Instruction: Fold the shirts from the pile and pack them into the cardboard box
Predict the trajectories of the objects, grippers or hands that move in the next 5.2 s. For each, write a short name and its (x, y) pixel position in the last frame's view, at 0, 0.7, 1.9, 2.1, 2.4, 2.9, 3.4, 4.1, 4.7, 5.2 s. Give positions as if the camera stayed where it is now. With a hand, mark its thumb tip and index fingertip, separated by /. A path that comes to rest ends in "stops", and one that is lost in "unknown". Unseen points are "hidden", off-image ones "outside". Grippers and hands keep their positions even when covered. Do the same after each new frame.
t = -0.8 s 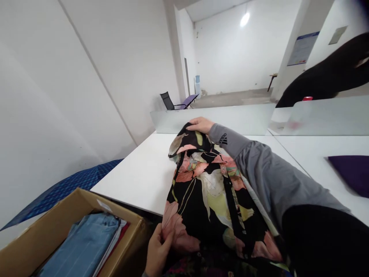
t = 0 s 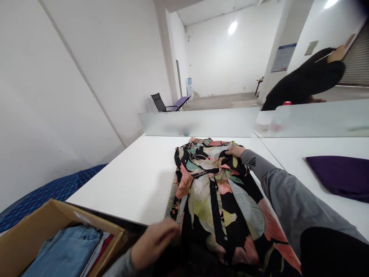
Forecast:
black floral shirt: (216, 196) (211, 192) (208, 187) (208, 186) (209, 189) (210, 191) (210, 195) (210, 195) (211, 203) (213, 209)
left hand: (175, 231)/(185, 232) (182, 151)/(181, 151) (176, 148)/(175, 149) (175, 148)/(174, 149) (178, 148)/(178, 150) (178, 150)/(179, 150) (186, 167)/(185, 160) (159, 247)/(154, 240) (170, 265)/(172, 250) (157, 276)/(156, 243)
right hand: (222, 152)/(228, 154) (239, 159)/(240, 162) (233, 145)/(232, 147) (233, 142)/(229, 145) (230, 153)/(231, 153) (226, 158)/(224, 155) (223, 170)/(221, 163) outside/(326, 271) outside outside

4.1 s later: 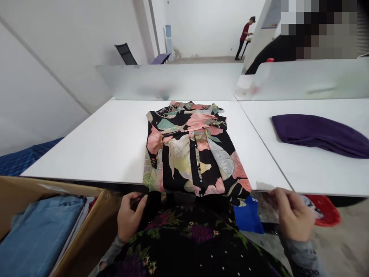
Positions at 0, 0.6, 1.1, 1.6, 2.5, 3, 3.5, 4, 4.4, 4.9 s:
black floral shirt: (191, 152) (191, 158) (193, 161) (191, 157) (190, 135) (188, 134) (185, 131) (187, 143) stops
left hand: (144, 195)/(139, 191) (156, 204)/(157, 195) (144, 212)/(141, 192) (128, 186)/(142, 180) (153, 110)/(148, 109) (165, 112)/(164, 109) (158, 142)/(170, 136) (139, 145)/(154, 141) (174, 166)/(186, 160) (207, 161)/(212, 152)
right hand: (271, 190)/(267, 186) (234, 207)/(232, 205) (254, 213)/(249, 200) (265, 174)/(245, 171) (213, 106)/(214, 107) (199, 112)/(200, 107) (217, 141)/(208, 133) (213, 183)/(203, 170) (238, 151)/(228, 141) (218, 135)/(209, 134)

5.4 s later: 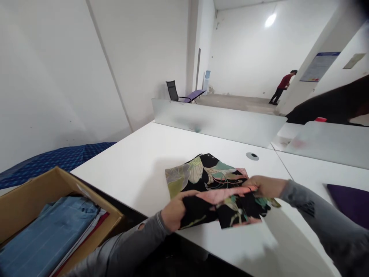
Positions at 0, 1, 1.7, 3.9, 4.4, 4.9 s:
black floral shirt: (213, 192) (199, 187) (192, 186) hidden hidden hidden
purple button-up shirt: (353, 204) (353, 204) (353, 204) (353, 204) outside (295, 235)
left hand: (203, 199)/(207, 198) (171, 176)/(169, 176) (163, 183)/(163, 179) unknown

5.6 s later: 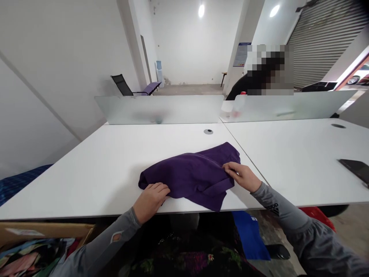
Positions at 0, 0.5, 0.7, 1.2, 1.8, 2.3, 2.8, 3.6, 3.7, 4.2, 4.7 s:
purple button-up shirt: (193, 175) (193, 176) (195, 178) (195, 166) (189, 158) (190, 156) (187, 158) (183, 159) (185, 159) (182, 158) (179, 163)
left hand: (168, 194)/(172, 191) (153, 162)/(157, 165) (141, 154)/(144, 160) (142, 128)/(144, 126) (163, 169)/(154, 175) (164, 175)/(166, 165) (111, 153)/(94, 147) (142, 179)/(148, 171) (134, 176)/(139, 170) (182, 176)/(184, 162) (187, 182)/(188, 180)
right hand: (227, 171)/(222, 171) (231, 165)/(225, 163) (250, 149)/(244, 147) (233, 109)/(230, 110) (198, 168)/(201, 167) (174, 179)/(171, 177) (205, 171)/(202, 174) (210, 167)/(208, 170) (206, 168)/(204, 170) (189, 191)/(189, 198) (181, 138)/(180, 139)

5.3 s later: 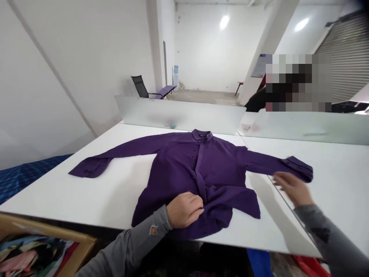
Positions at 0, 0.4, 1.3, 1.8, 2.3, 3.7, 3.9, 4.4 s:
purple button-up shirt: (196, 175) (197, 177) (197, 183) (197, 183) (198, 186) stops
left hand: (204, 211)/(203, 210) (180, 215)/(176, 208) (182, 246)/(180, 246) (192, 236)/(191, 236) (192, 244)/(191, 249) (150, 230)/(150, 228) (188, 239)/(184, 229) (182, 209)/(184, 214)

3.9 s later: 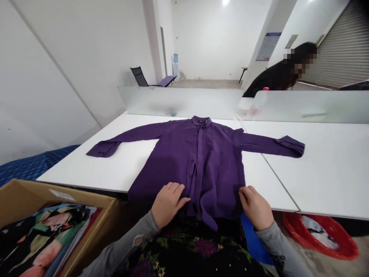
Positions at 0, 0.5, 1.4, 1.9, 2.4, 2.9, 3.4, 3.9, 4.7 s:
purple button-up shirt: (197, 165) (196, 166) (201, 158) (196, 148) (200, 159) (199, 167) (199, 163) (199, 163) (200, 159)
left hand: (187, 197)/(184, 191) (182, 178)/(184, 181) (126, 191)/(126, 190) (135, 189)/(133, 194) (136, 191)/(135, 193) (135, 196)/(132, 195) (167, 180)/(168, 179) (171, 139)/(170, 134) (173, 141)/(169, 133)
right hand: (240, 192)/(239, 194) (250, 191)/(250, 195) (206, 185)/(206, 183) (194, 184)/(187, 180) unknown

